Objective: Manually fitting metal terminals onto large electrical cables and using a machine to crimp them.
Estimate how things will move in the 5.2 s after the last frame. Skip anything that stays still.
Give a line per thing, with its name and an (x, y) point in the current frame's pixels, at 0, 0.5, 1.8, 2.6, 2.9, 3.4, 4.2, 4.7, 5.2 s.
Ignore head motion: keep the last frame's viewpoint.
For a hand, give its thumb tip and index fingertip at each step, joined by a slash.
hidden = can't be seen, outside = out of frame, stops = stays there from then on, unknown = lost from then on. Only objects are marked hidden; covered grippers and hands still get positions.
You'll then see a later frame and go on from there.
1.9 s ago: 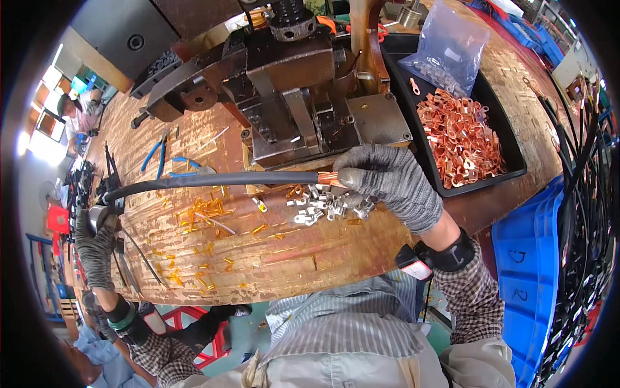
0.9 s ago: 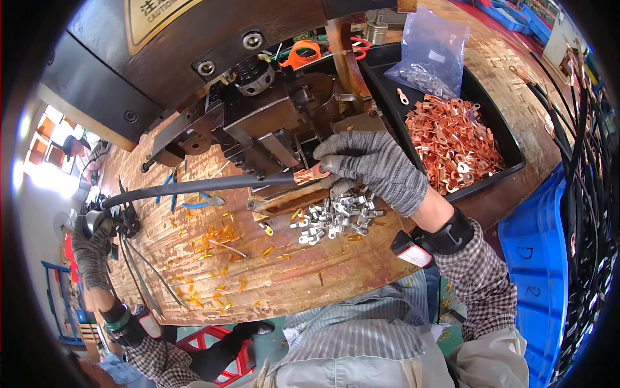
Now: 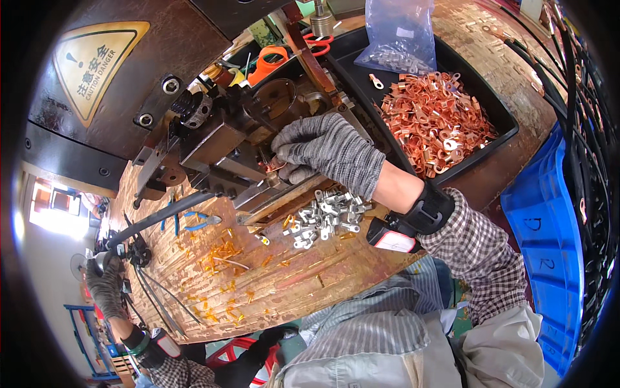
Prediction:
black cable assembly with round metal unit: (160, 215) (154, 221) (125, 314) (254, 310) (248, 292) (238, 288) (235, 283) stops
copper ring terminal: (275, 164) (276, 160) (272, 373) hidden hidden hidden hidden hidden hidden
left hand: (113, 258)/(105, 252) (116, 261)/(108, 254) (112, 329)/(90, 310) (250, 351)/(254, 339) (236, 319)/(239, 304) (307, 276)/(309, 262) (312, 259)/(315, 244) (315, 259)/(315, 243) (317, 259)/(321, 236)
right hand: (281, 152)/(277, 148) (287, 144)/(287, 142) (377, 217)/(368, 213) (332, 307)/(323, 288) (326, 296)/(321, 283) (349, 268)/(357, 256) (349, 251)/(348, 247) (341, 257)/(337, 254) (340, 256)/(336, 254)

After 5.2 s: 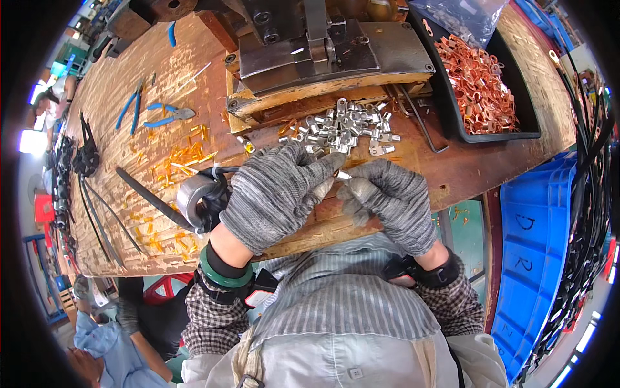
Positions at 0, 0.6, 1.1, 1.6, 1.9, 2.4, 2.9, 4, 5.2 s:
black cable assembly with round metal unit: (201, 199) (204, 199) (203, 201) (209, 194) (198, 187) (157, 156) (144, 127) (154, 149) (152, 118)
small silver terminal: (343, 176) (342, 179) (328, 181) (330, 180) (340, 167) (339, 88) (321, 60) (326, 69) (319, 44)
left hand: (320, 184)/(331, 156) (321, 186)/(333, 161) (311, 191)/(315, 170) (217, 218)/(191, 184) (197, 218)/(200, 179) (113, 180)/(155, 150) (92, 133)/(152, 119) (106, 159)/(158, 141) (100, 134)/(150, 113)
right hand: (357, 186)/(347, 183) (355, 192)/(356, 179) (337, 199)/(340, 189) (345, 181)/(343, 185) (355, 165)/(347, 175) (370, 75)/(355, 98) (342, 62)/(346, 69) (353, 64)/(346, 77) (343, 32)/(353, 39)

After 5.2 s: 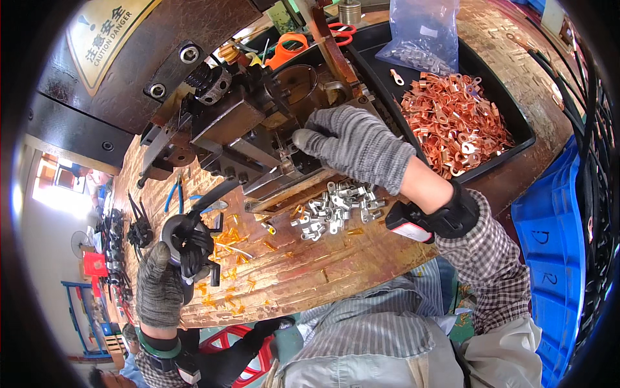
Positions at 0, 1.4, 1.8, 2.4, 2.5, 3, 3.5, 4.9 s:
black cable assembly with round metal unit: (191, 236) (315, 358) hidden hidden hidden hidden hidden hidden
bunch of black cable assemblies: (140, 233) (140, 233) (140, 233) (140, 233) (140, 233) (140, 233) (145, 237) (181, 261)
left hand: (163, 248)/(189, 225) outside (245, 385)/outside (256, 311)/(252, 313) (250, 301)/(243, 295) (208, 258)/(195, 238) (158, 263)/(139, 269) (220, 256)/(220, 260)
right hand: (299, 139)/(317, 133) (262, 379)/(263, 357) unknown

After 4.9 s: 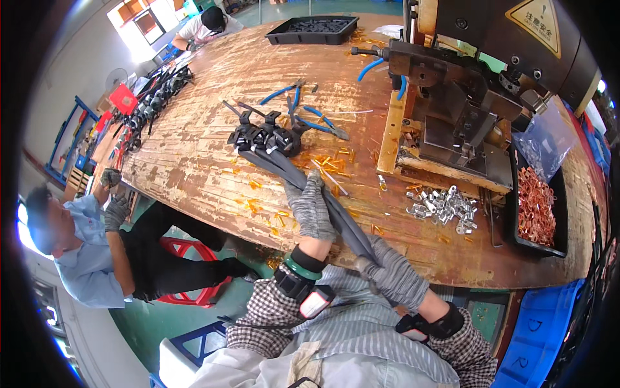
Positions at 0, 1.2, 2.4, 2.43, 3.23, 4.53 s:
bunch of black cable assemblies: (266, 145) (274, 151) (282, 154) (278, 156) (270, 152) (276, 139)
blue-handled cutting pliers: (324, 123) (322, 88) hidden hidden hidden hidden
blue-handled pliers: (287, 94) (287, 94) (287, 94) (287, 94) (288, 13) hidden
left hand: (315, 172)/(309, 175) (322, 94)/(322, 95) (327, 44)/(330, 32) (311, 51)/(313, 41) (290, 38)/(285, 30) (266, 193)/(295, 145)
right hand: (358, 261)/(366, 239) (373, 273)/(380, 257) (385, 283)/(381, 265) (384, 283)/(381, 264) (384, 282)/(382, 260) (377, 276)/(383, 258)

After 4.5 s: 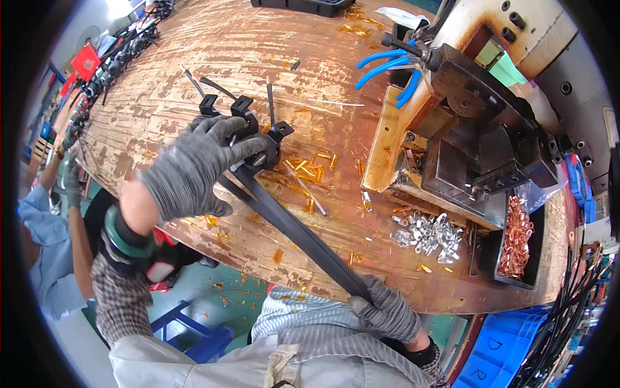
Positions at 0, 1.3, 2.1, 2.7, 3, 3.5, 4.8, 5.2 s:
bunch of black cable assemblies: (240, 147) (269, 76) (278, 79) stops
black cable assembly with thick sleeved lead: (271, 199) (317, 155) (355, 177) (331, 203) (298, 200) (360, 206) (350, 195) (346, 196)
copper ring terminal: hidden hidden hidden hidden hidden hidden (448, 253) (436, 260)
left hand: (223, 204)/(263, 145) (246, 84)/(267, 76) (300, 114)/(315, 97) (275, 119)/(257, 65) (209, 134)/(196, 96) (399, 259)/(413, 248) (412, 258)/(424, 246) (412, 261)/(426, 247)
right hand: (351, 305)/(355, 280) (327, 262)/(342, 246) (371, 294)/(374, 271) (401, 298)/(407, 280) (390, 284)/(395, 272) (470, 266)/(478, 258) (456, 260)/(457, 243) (446, 271)/(447, 251)

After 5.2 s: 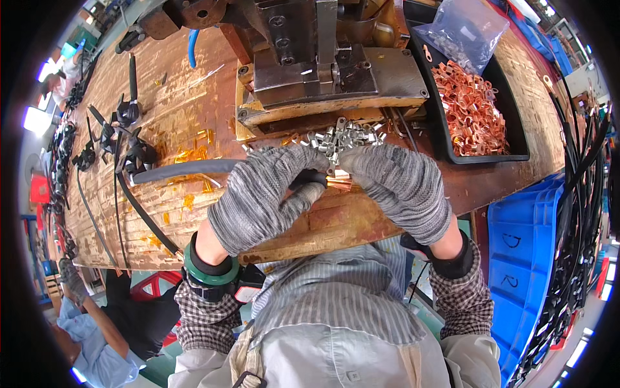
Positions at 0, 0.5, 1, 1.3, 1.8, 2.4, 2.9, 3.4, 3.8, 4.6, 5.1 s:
black cable assembly with thick sleeved lead: (189, 168) (186, 164) (187, 168) (196, 166) (204, 193) (183, 170) (168, 173) (162, 118) (156, 107) (152, 99) (142, 115)
copper ring terminal: (342, 176) (339, 177) (346, 182) (333, 183) (352, 191) (365, 160) (360, 130) (352, 87) (327, 77) (332, 62) (289, 81)
left hand: (312, 189)/(318, 166) (314, 180)/(321, 162) (134, 137)/(118, 130) (138, 148)/(139, 154) (119, 187)/(115, 163) (93, 187)/(84, 167) (62, 180)/(68, 145) (67, 161)/(68, 137) (70, 143)/(70, 123) (74, 138)/(73, 118) (69, 143)/(72, 124)
right hand: (369, 182)/(346, 159) (356, 181)/(344, 168) (357, 185)/(354, 176) (347, 185)/(343, 174) (368, 196)/(359, 181) (372, 177)/(356, 148) (380, 124)/(360, 118) (384, 87)/(366, 77) (362, 70)/(347, 61) (351, 54)/(345, 52) (449, 60)/(433, 53)

